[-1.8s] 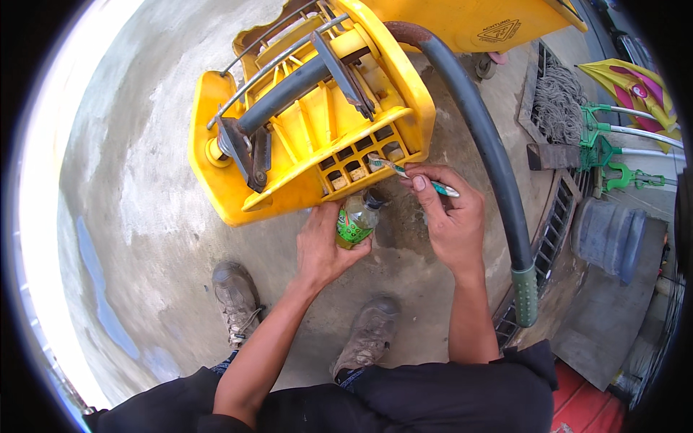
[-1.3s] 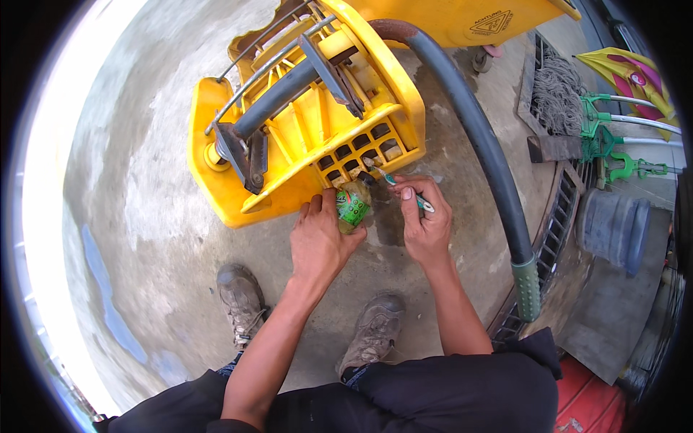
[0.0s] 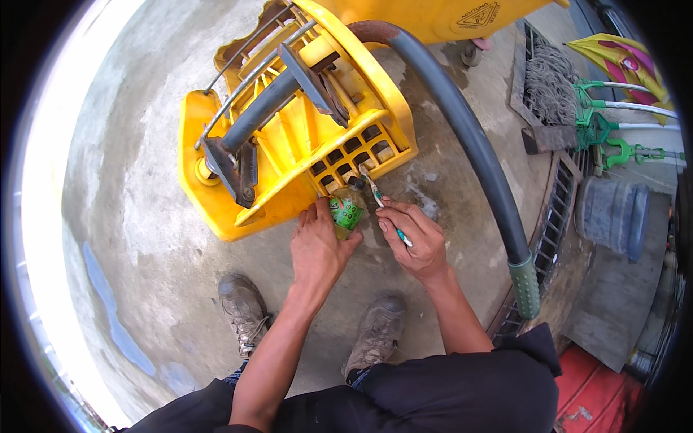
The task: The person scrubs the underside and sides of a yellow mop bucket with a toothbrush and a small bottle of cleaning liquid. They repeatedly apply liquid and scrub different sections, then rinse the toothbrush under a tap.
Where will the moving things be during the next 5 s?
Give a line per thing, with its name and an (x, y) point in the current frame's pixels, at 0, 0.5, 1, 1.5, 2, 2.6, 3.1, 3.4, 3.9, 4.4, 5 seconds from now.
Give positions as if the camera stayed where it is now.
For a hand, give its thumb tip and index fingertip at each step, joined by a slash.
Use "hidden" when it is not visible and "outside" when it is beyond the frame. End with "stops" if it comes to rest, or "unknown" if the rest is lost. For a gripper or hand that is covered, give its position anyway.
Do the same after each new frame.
teal and white toothbrush: (384, 206) (381, 190) (397, 185) (384, 202) (383, 200) (385, 196) (382, 191) (388, 192) (386, 199) (384, 193) (389, 200)
small plastic bottle with green label: (346, 209) (347, 205) (349, 205) (345, 206) (345, 203) (344, 204) (346, 203) (355, 198) (359, 179) (343, 171) (344, 166)
left hand: (354, 234)/(325, 203) (355, 231)/(326, 201) (355, 230)/(325, 202) (353, 231)/(323, 201) (351, 228)/(324, 197) (350, 230)/(324, 197) (352, 228)/(327, 198) (358, 223)/(332, 186) (339, 199)/(340, 150) (310, 181)/(334, 145) (316, 179)/(336, 143)
right hand: (378, 220)/(380, 208) (379, 205)/(380, 192) (397, 202)/(396, 195) (380, 229)/(382, 215) (383, 228)/(384, 217) (387, 231)/(384, 221) (383, 223)/(381, 214) (387, 225)/(386, 218) (383, 231)/(383, 225) (380, 225)/(381, 217) (383, 224)/(385, 221)

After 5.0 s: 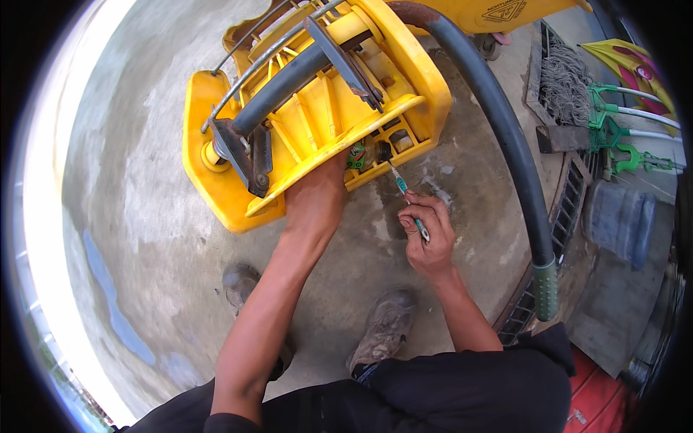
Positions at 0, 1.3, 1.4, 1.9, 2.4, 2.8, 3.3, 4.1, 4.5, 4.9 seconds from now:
teal and white toothbrush: (405, 192) (411, 164) (422, 171) (398, 186) (379, 192) (384, 183) (420, 163) (420, 192) (454, 168) (466, 155)
small plastic bottle with green label: (361, 155) (346, 158) (346, 158) (331, 171) (325, 172) (330, 168) (358, 203) (386, 231) (392, 235) (391, 235)
left hand: (330, 167)/(353, 130) (345, 175)/(325, 138) (351, 178)/(325, 140) (352, 192)/(321, 147) (350, 194)/(318, 149) (354, 190)/(320, 148) (363, 225)/(347, 180) (380, 253)/(380, 209) (380, 257)/(375, 209) (377, 260)/(373, 211)
right hand: (398, 216)/(400, 213) (422, 149)/(414, 160) (434, 163)/(418, 169) (395, 188)/(389, 174) (361, 202)/(372, 181) (367, 201)/(377, 183) (421, 168)/(423, 163) (406, 197)/(419, 191) (419, 163)/(438, 138) (447, 142)/(444, 138)

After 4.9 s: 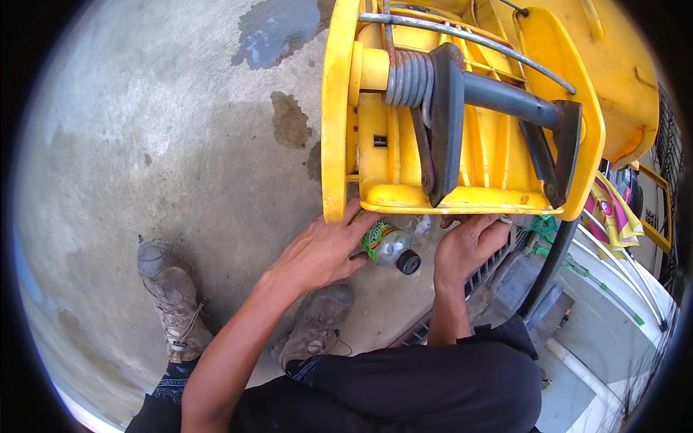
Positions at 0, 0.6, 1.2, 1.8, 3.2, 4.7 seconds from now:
teal and white toothbrush: (505, 220) hidden hidden hidden hidden (473, 226)
small plastic bottle with green label: (386, 244) (380, 248) (382, 251) (378, 252) (381, 249) (398, 207)
left hand: (360, 262)/(375, 211) (357, 259)/(371, 209) (353, 261)/(367, 214) (351, 257)/(362, 217) (355, 254)/(370, 207) (393, 224)/(391, 171)
right hand: (500, 204)/(489, 193) (457, 195)/(475, 181) (437, 197)/(452, 188) (459, 197)/(464, 191) (406, 203)/(412, 187) (479, 246)/(472, 232)

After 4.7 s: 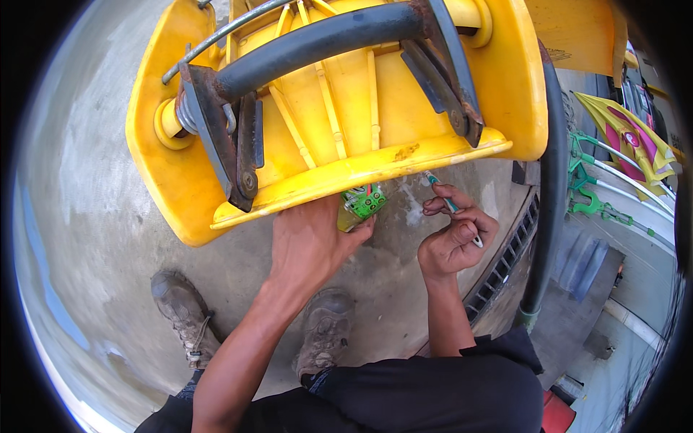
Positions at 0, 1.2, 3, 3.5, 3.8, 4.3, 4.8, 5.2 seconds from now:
teal and white toothbrush: (450, 204) (443, 192) (414, 201) (407, 174) (415, 179) (414, 182) (422, 181) (426, 163)
small plastic bottle with green label: (362, 204) (356, 191) (345, 218) (353, 226) (356, 226) (360, 227) (359, 228) (356, 216)
left hand: (363, 223)/(343, 169) (351, 220)/(334, 173) (349, 240)/(339, 192) (351, 248)/(352, 201) (351, 249)/(352, 200) (352, 251)/(356, 195) (350, 253)/(357, 194) (362, 244)/(348, 192)
right hand: (458, 227)/(456, 211) (465, 194)/(454, 190) (403, 216)/(410, 214) (411, 210)/(408, 171) (407, 216)/(408, 174) (412, 215)/(410, 180) (426, 212)/(423, 180) (423, 196)/(427, 161)

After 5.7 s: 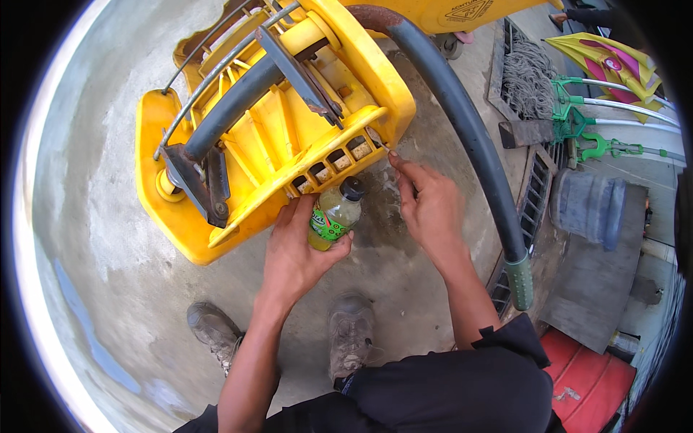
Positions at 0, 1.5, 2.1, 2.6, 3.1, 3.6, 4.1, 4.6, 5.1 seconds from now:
teal and white toothbrush: (389, 152) (378, 170) (383, 167) (386, 167) (389, 168) (427, 184) (430, 190) (364, 136) (132, 31)
small plastic bottle with green label: (335, 214) (349, 173) (338, 203) (336, 222) (319, 235) stops
yellow mop wringer with dark lever handle: (269, 128) (269, 128) (269, 128) (269, 128) (269, 128) (265, 114) (162, 97) (121, 165) (115, 164)
left hand: (345, 236)/(317, 193) (339, 201)/(327, 154) (337, 230)/(316, 191) (341, 243)/(323, 202) (341, 264)/(317, 198) (498, 252)/(498, 244) unknown
right hand: (405, 178)/(397, 158) (392, 198)/(382, 172) (400, 195)/(391, 169) (379, 167)/(379, 153) (388, 183)/(388, 161) (434, 214)/(440, 200) (435, 208)/(432, 207) (395, 157)/(396, 148) (127, 53)/(161, 38)

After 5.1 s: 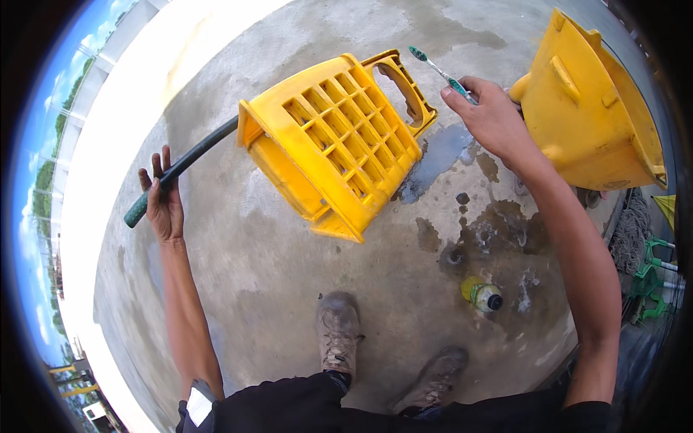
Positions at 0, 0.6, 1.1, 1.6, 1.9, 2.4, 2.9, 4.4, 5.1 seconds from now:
teal and white toothbrush: (444, 75) (383, 129) (415, 170) (388, 165) (370, 167) (466, 179) (521, 95) (593, 207) (490, 282)
small plastic bottle with green label: (482, 294) (482, 294) (482, 294) (482, 294) (482, 294) (482, 294) (482, 294) (482, 294) (427, 290)
yellow mop wringer with dark lever handle: (330, 143) (319, 178) (337, 193) (348, 161) (342, 163) (338, 154) (367, 126) (496, 154) (496, 154)
left hand: (156, 184)/(141, 170) (166, 133)/(189, 127) (266, 201)/(249, 179) (265, 148)/(257, 126) (255, 138)/(253, 120) (247, 136)/(248, 138) (264, 150)/(282, 153) (442, 276)/(444, 243) (426, 309)/(437, 270)
right hand: (443, 93)/(455, 98) (377, 145)/(381, 167) (399, 192)/(387, 197) (379, 185)/(373, 178) (368, 184)/(358, 190) (443, 171)/(423, 176) (488, 61)/(480, 97) (594, 240)/(582, 246) (495, 296)/(489, 290)

